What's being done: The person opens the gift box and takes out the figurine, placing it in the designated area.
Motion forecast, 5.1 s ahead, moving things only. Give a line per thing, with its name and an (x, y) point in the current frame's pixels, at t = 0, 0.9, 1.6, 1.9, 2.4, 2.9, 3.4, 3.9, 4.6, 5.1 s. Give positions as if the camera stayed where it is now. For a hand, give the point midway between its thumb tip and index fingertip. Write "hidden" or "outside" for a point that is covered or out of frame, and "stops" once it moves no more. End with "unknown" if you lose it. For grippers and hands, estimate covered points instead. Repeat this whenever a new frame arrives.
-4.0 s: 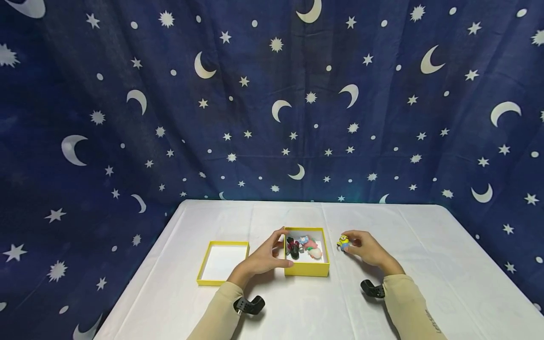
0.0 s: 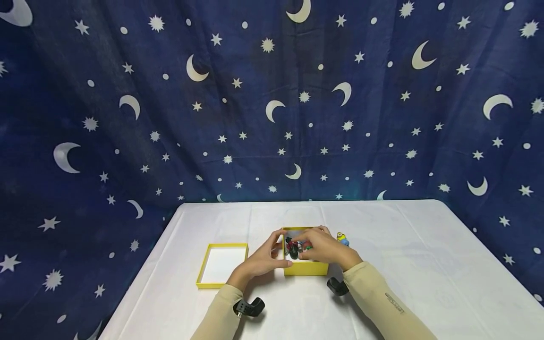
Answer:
black-haired girl figurine in red: (292, 247) (294, 244) (294, 243) (294, 241) (296, 237) (304, 231) (313, 232) (319, 227) (325, 224) (326, 224)
right hand: (297, 250) (295, 247) (293, 247) (295, 245) (298, 239) (309, 231) (318, 230) (323, 224) (331, 213) (328, 215)

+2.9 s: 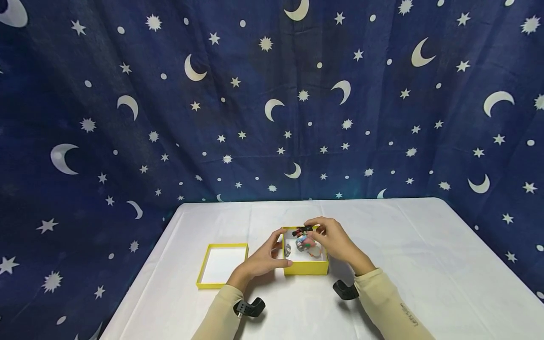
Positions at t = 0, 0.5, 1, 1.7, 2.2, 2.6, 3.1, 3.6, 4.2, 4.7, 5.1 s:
black-haired girl figurine in red: (303, 230) (313, 232) (319, 226) (325, 223) (325, 224) (326, 220) (331, 215) (335, 215) (343, 216) (347, 220) (351, 224)
right hand: (309, 231) (318, 229) (323, 224) (330, 212) (328, 215) (325, 217) (331, 217) (335, 216) (342, 216) (347, 220) (350, 223)

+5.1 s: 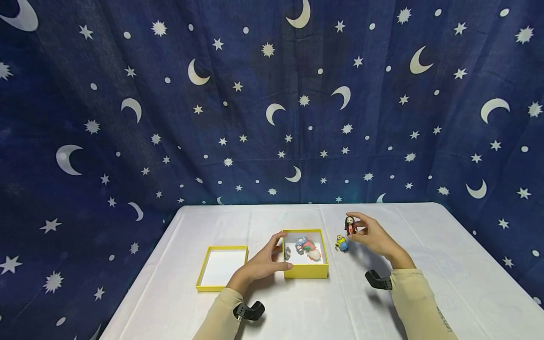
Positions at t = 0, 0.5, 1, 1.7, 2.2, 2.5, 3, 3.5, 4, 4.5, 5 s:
black-haired girl figurine in red: (351, 227) (355, 233) (357, 238) stops
right hand: (350, 226) (355, 234) (357, 240) (357, 243) (358, 243) (358, 243) (359, 242) (359, 241) (358, 237) (357, 232) (349, 231)

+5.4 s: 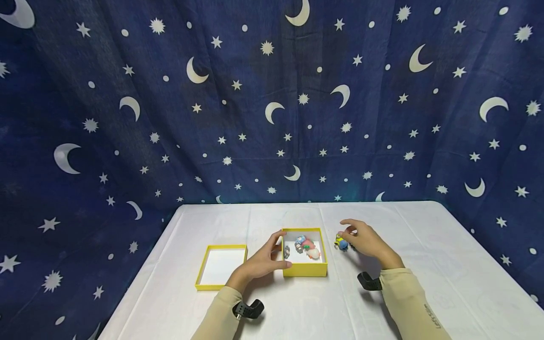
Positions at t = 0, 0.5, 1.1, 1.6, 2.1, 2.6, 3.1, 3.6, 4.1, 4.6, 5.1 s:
right hand: (341, 230) (334, 229) (324, 231) (317, 239) (309, 248) stops

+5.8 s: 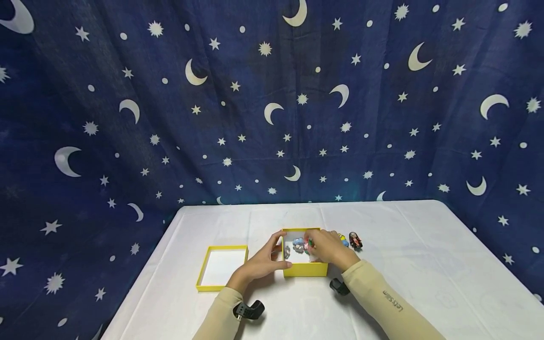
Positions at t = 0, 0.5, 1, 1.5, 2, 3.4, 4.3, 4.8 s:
pink and green figurine: (309, 244) (309, 243) (310, 240) (312, 237) (316, 233) (332, 227) (343, 225) (351, 225)
right hand: (308, 248) (310, 246) (311, 242) (313, 239) (318, 235) (335, 229) (346, 227) (354, 227)

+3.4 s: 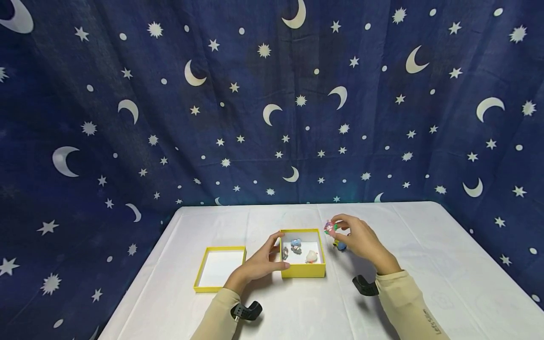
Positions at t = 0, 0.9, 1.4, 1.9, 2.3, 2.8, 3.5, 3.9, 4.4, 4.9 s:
pink and green figurine: (331, 228) (341, 226) (349, 226) (359, 227) (363, 233) (367, 239) stops
right hand: (333, 229) (344, 228) (352, 228) (362, 231) (366, 237) (373, 242) (375, 244) (372, 233) (361, 229) (346, 230)

